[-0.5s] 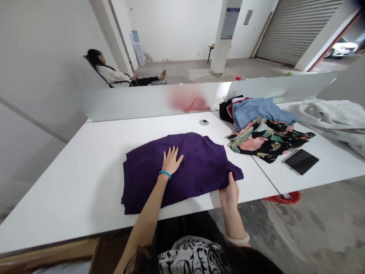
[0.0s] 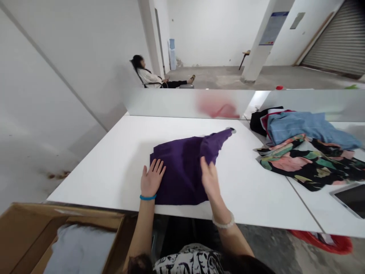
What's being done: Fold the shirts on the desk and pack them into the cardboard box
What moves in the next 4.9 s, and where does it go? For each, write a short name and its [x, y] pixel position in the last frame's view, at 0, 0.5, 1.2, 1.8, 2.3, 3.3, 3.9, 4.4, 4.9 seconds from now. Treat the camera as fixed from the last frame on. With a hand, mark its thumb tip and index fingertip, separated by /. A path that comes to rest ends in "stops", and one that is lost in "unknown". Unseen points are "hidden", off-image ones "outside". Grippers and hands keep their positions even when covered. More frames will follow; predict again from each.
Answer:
purple shirt: [184, 169] [178, 170] [173, 175] [173, 176] [175, 174] [173, 177] [122, 193] outside outside
left hand: [145, 165]/[155, 157] [155, 165]/[156, 157] [192, 155]/[192, 144] [196, 146]/[196, 138] [193, 143]/[189, 132] [166, 156]/[167, 152] [78, 183]/[82, 173] outside [74, 256]/[69, 250]
right hand: [200, 159]/[201, 150] [155, 211]/[154, 189] [184, 195]/[182, 179] [185, 184]/[184, 179] [188, 206]/[186, 189] [189, 187]/[195, 173] [158, 195]/[150, 179] [86, 257]/[69, 245] [90, 263]/[83, 265]

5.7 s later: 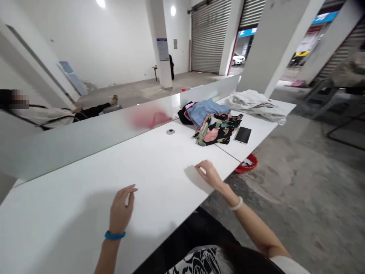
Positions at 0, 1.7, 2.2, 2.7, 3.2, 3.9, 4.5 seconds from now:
black floral shirt: [218, 129] [130, 200] [160, 198] [158, 200] [154, 195] [155, 202] [149, 202]
left hand: [132, 194]/[137, 192] [82, 219]/[87, 223] [113, 221]/[112, 220] [144, 215]/[144, 205] [151, 205]/[149, 208] [131, 203]/[125, 200] unknown
right hand: [197, 168]/[194, 169] [195, 162]/[193, 162] [183, 173]/[176, 164] [202, 168]/[196, 165] [179, 228]/[172, 220] [154, 216]/[147, 212] [189, 162]/[186, 156]

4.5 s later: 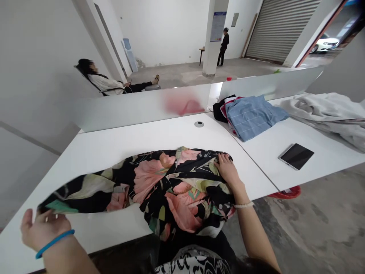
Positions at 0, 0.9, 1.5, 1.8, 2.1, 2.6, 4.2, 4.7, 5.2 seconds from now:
black floral shirt: [160, 186] [163, 189] [165, 189] [166, 189] [167, 191] [171, 187] [202, 181] [186, 201] [185, 202]
right hand: [209, 164]/[209, 156] [208, 176]/[206, 176] [196, 191]/[191, 182] [211, 183]/[205, 180] [236, 177]/[227, 169] [185, 196]/[175, 183] [217, 180]/[214, 169] [159, 168]/[153, 165] [193, 159]/[202, 158]

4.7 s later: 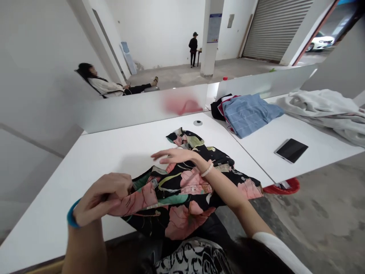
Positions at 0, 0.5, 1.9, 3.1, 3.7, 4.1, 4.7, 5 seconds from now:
black floral shirt: [185, 190] [184, 187] [172, 180] hidden [167, 182] [168, 182] [163, 168] [161, 165]
left hand: [120, 199]/[118, 208] [127, 180]/[129, 170] [157, 166]/[157, 158] [160, 189]/[157, 177] [180, 207]/[181, 190] [138, 176]/[131, 170] [131, 151]/[128, 144] [123, 155]/[118, 149]
right hand: [161, 162]/[154, 160] [191, 150]/[199, 149] [174, 138]/[174, 130] unknown

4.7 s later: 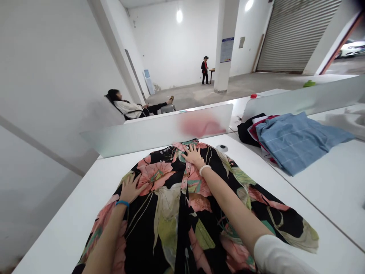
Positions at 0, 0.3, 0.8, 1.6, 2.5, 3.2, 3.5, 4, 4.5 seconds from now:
black floral shirt: [181, 209] [176, 205] [177, 213] [178, 218] [179, 214] [176, 217] [177, 215] [182, 225] [182, 225]
left hand: [145, 184]/[141, 174] [134, 190]/[130, 181] outside/[156, 258] outside outside outside/[199, 251] [197, 232]/[201, 217] [202, 184]/[206, 181] [224, 225]/[223, 212]
right hand: [181, 154]/[184, 147] [181, 154]/[184, 146] [198, 154]/[195, 154] outside outside [264, 216]/[254, 203] [252, 219]/[244, 204] outside outside/[301, 271]

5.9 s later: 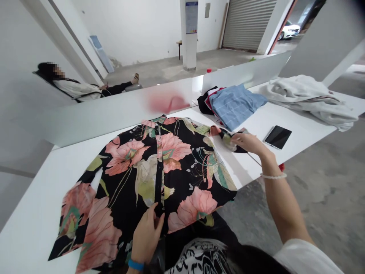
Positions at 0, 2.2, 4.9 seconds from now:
black floral shirt: [154, 179] [160, 181] [168, 181]
left hand: [162, 213]/[158, 204] [162, 183]/[162, 175] [146, 138]/[147, 134]
right hand: [234, 138]/[234, 138] [167, 107]/[166, 104] [154, 139]/[152, 136]

